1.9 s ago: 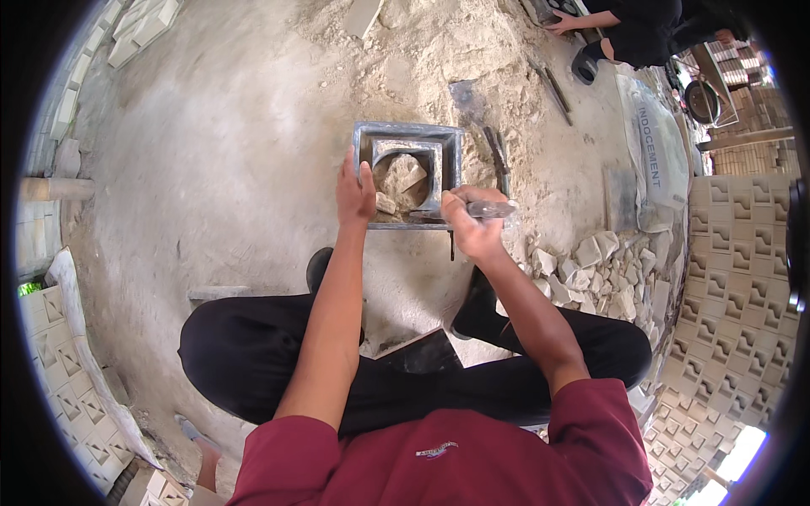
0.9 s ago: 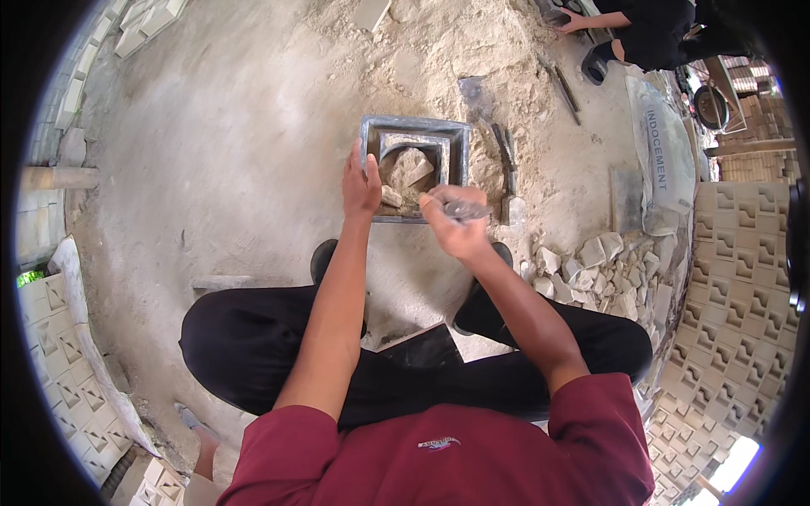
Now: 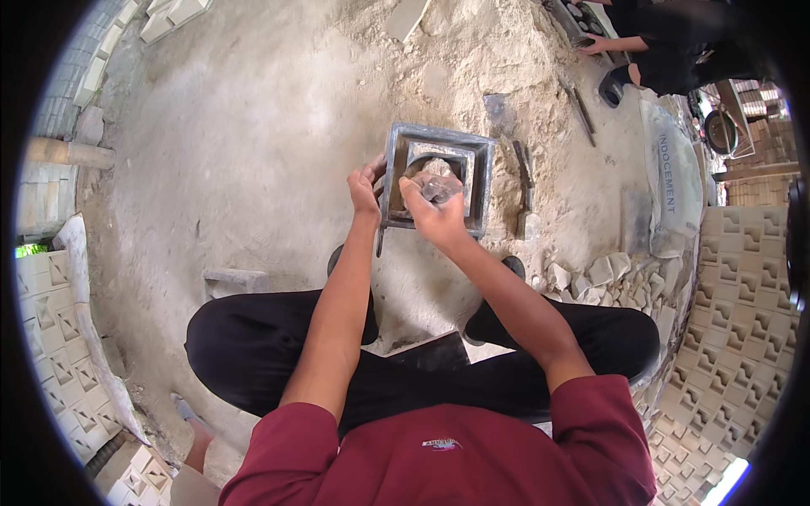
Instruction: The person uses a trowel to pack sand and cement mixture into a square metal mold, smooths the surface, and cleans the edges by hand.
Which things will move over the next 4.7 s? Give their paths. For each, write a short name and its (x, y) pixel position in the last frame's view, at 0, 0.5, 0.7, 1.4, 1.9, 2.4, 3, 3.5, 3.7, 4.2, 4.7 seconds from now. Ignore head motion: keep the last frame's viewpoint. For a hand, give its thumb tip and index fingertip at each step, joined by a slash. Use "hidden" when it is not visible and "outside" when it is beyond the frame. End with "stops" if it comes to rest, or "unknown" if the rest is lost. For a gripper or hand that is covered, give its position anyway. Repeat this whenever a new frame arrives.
metal tamping tool with T-shaped head: (437, 191) (451, 210) (451, 204) (470, 212) (499, 206) (481, 183) (484, 173) (482, 174) (474, 180) (459, 197) (434, 187)
left hand: (358, 168)/(384, 154) (354, 168)/(387, 161) (356, 166)/(383, 162) (370, 162)/(385, 164) (382, 165)/(385, 165) (404, 208)/(407, 192) (396, 203)/(406, 191) (403, 206)/(410, 190) (401, 205)/(407, 187) (356, 170)/(379, 174) (352, 174)/(373, 178)
right hand: (400, 184)/(406, 200) (417, 193)/(418, 212) (415, 188)/(417, 206) (441, 197)/(452, 219) (462, 194)/(466, 216) (455, 173)/(462, 189) (456, 165)/(462, 180) (453, 167)/(457, 177) (445, 175)/(449, 185) (418, 190)/(425, 213) (399, 184)/(411, 206)

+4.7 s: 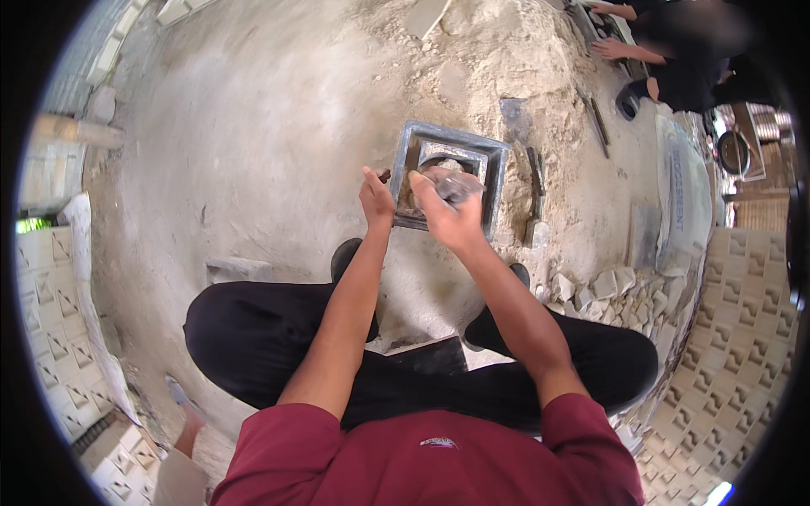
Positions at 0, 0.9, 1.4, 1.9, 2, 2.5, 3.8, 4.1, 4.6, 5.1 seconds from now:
metal tamping tool with T-shaped head: (451, 188) (488, 208) (507, 215) (526, 208) (521, 213) (448, 193) (446, 146) (442, 159) (444, 157) (433, 145)
left hand: (367, 168)/(388, 174) (392, 165)/(401, 174) (393, 167)/(398, 172) (386, 164)/(394, 175) (386, 165)/(395, 173) (361, 171)/(383, 169) stops
right hand: (415, 182)/(425, 206) (450, 196)/(462, 216) (477, 206)/(482, 225) (488, 197)/(493, 217) (483, 202)/(488, 222) (416, 187)/(428, 209) (415, 133)/(415, 161) (407, 153)/(412, 167) (414, 148)/(420, 166) (405, 130)/(410, 149)

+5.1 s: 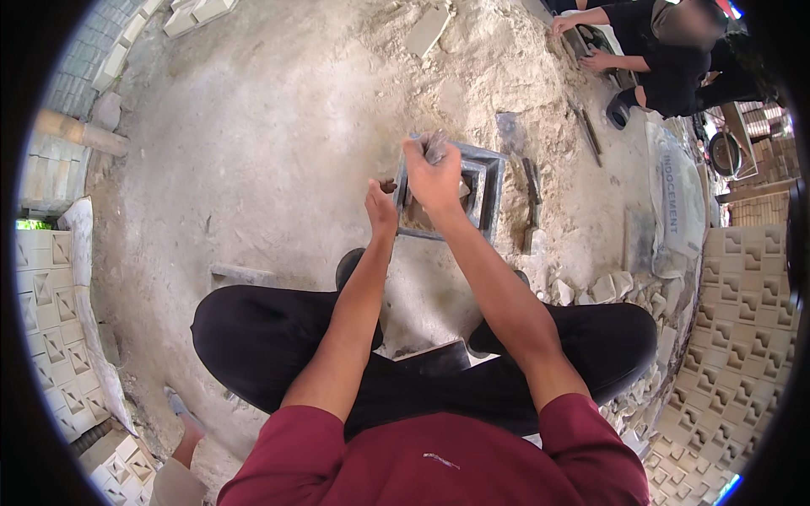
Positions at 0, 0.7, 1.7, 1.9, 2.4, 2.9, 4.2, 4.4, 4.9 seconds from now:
metal tamping tool with T-shaped head: (433, 151) (442, 169) (433, 125) (435, 127) (428, 122) (419, 159) (438, 169) (444, 183) (456, 203)
left hand: (368, 179)/(390, 179) (362, 183)/(383, 182) (358, 161)/(393, 152) (358, 157)/(393, 148) (364, 160)/(393, 152) (365, 170)/(387, 160) (359, 183)/(382, 194) stops
right hand: (407, 138)/(411, 154) (409, 168)/(417, 184) (407, 123)/(418, 138) (403, 120)/(417, 137) (399, 122)/(411, 135) (400, 156)/(409, 172) (447, 174)/(414, 190) (444, 189)/(412, 201) (455, 210)/(430, 218)

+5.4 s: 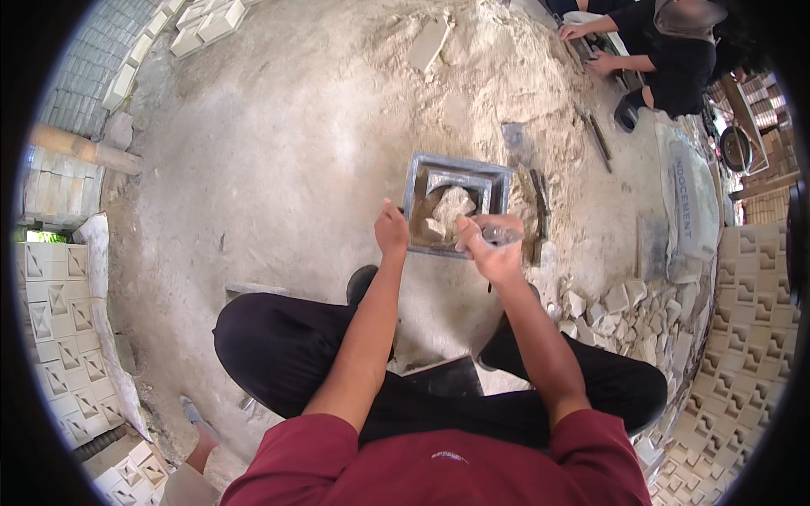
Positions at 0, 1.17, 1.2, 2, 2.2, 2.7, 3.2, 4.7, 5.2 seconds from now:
metal tamping tool with T-shaped head: (496, 235) (579, 212) (574, 213) (536, 215) (543, 206) (548, 214) (548, 207) (532, 211) (540, 177)
left hand: (388, 199)/(398, 214) (404, 192)/(400, 201) (404, 192)/(400, 201) (406, 191)/(404, 201) (404, 192)/(402, 202) (403, 191)/(400, 202) (403, 188)/(401, 199) stops
right hand: (460, 221)/(461, 245) (571, 171)/(558, 205) (566, 172)/(553, 203) (535, 182)/(527, 207) (527, 182)/(521, 207) (530, 190)/(524, 208) (531, 185)/(526, 201) (523, 187)/(519, 210) (527, 156)/(522, 174)

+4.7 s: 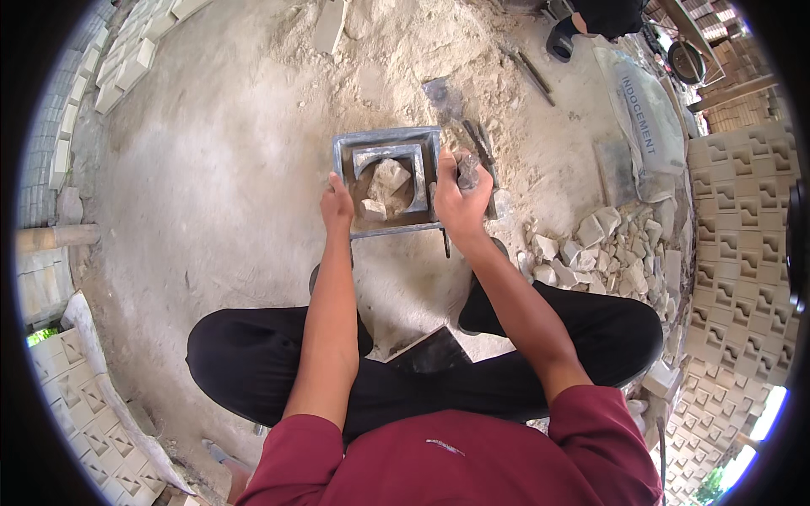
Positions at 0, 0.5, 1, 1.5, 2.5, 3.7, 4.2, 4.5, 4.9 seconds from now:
metal tamping tool with T-shaped head: (463, 172) (466, 132) (460, 94) (463, 94) (464, 104) (471, 169) (483, 180) (484, 177) (476, 181)
right hand: (447, 148)/(449, 174) (447, 113)/(447, 134) (442, 74)/(446, 100) (440, 74)/(443, 100) (446, 87)/(443, 104) (448, 149)/(452, 174) (462, 159)/(466, 186) (461, 151)/(461, 178) (496, 136)/(492, 167)

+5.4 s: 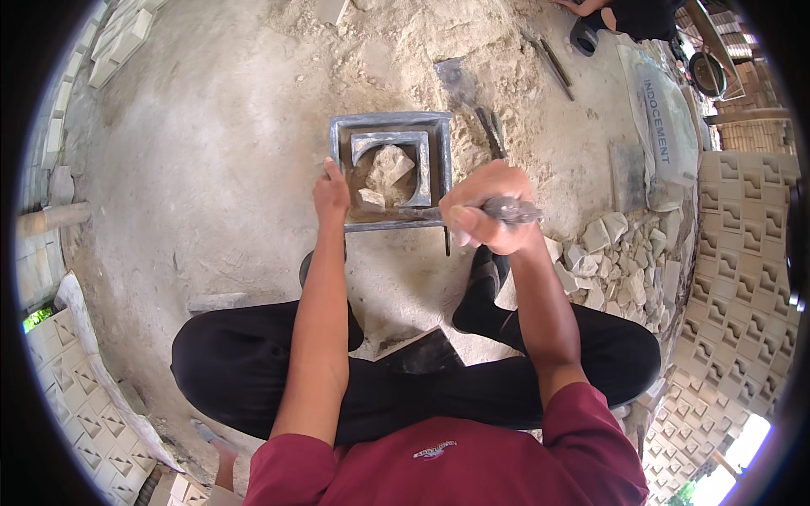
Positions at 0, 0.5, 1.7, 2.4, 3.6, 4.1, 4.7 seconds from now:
metal tamping tool with T-shaped head: (496, 210) (468, 218) (388, 216) (357, 204) (415, 219) (463, 203) (460, 204)
left hand: (329, 158)/(334, 177) (329, 158)/(336, 176) (301, 173)/(336, 163) (291, 189)/(325, 166) (309, 169)/(333, 169) stops
right hand: (455, 214)/(459, 230) (418, 222)/(442, 231) (353, 212)/(375, 230) (314, 205)/(335, 225) (378, 217)/(391, 233) (429, 193)/(442, 213) (422, 203)/(442, 218)

